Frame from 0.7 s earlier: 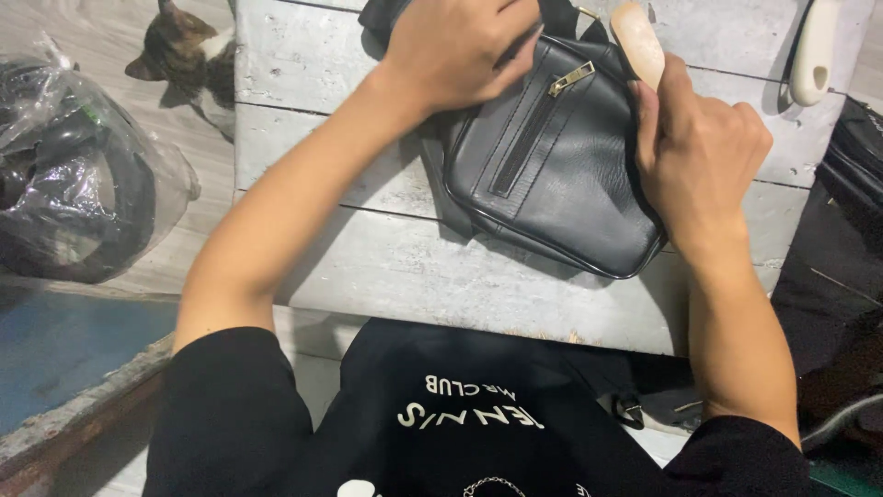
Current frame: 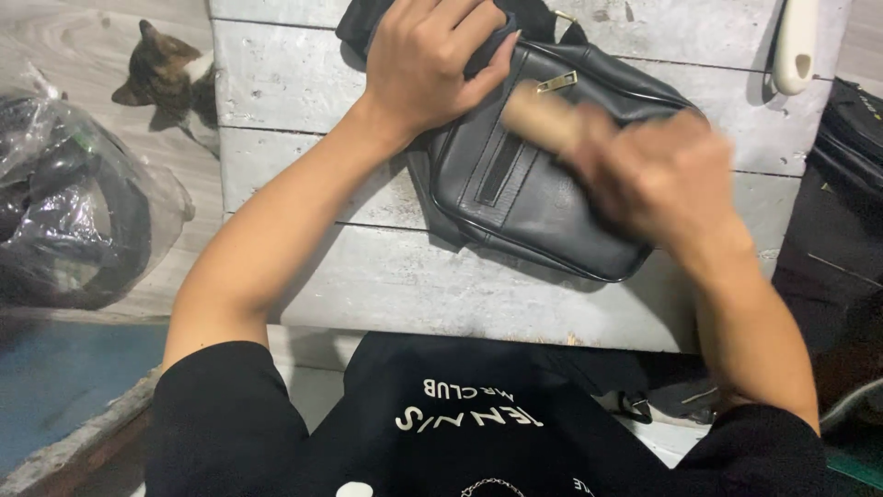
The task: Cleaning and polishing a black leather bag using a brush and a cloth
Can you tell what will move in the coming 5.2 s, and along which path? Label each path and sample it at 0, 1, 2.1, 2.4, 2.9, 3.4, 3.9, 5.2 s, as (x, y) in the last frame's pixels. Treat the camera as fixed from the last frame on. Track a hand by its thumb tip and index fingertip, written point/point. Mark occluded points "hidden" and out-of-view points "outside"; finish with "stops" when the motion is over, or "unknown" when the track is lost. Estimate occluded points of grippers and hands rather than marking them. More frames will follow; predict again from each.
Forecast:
wooden brush: (563, 133) (561, 147) (552, 165) (550, 166) (530, 205) (570, 147) (512, 220) (607, 80)
dark grey cloth: (494, 41) (495, 45) (498, 50) (497, 52) (496, 48) (496, 49) (502, 46) (449, 60)
left hand: (510, 35)/(486, 37) (516, 33)/(496, 34) (517, 34)/(492, 39) (519, 37)/(497, 38) (521, 36)/(495, 39) (520, 39)/(495, 40) (520, 37)/(496, 38) (511, 137)/(504, 139)
right hand: (568, 156)/(584, 139) (568, 177)/(570, 154) (558, 199)/(554, 176) (556, 198)/(562, 188) (556, 205)/(578, 214) (575, 184)/(578, 162) (537, 217)/(532, 194) (622, 105)/(624, 88)

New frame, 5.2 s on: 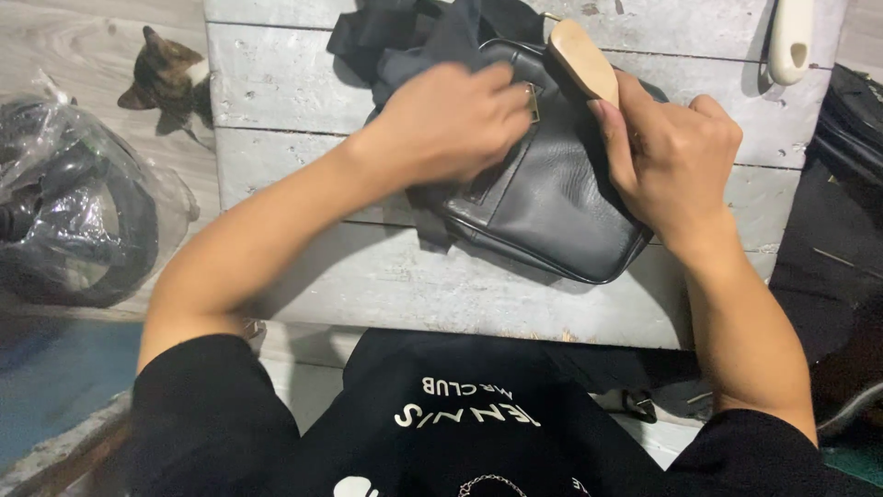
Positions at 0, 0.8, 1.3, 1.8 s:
wooden brush: (593, 75) (619, 59) (571, 118) (473, 275)
dark grey cloth: (435, 58) (437, 99) (376, 69) (364, 51)
black leather bag: (552, 168) (548, 166) (526, 169) (525, 148)
left hand: (499, 134)/(493, 136) (519, 177)/(491, 189) (518, 44)/(494, 51) (533, 34)/(498, 38)
right hand: (608, 99)/(611, 82) (626, 88)/(627, 97) (600, 149)/(595, 110) (495, 283)/(502, 253)

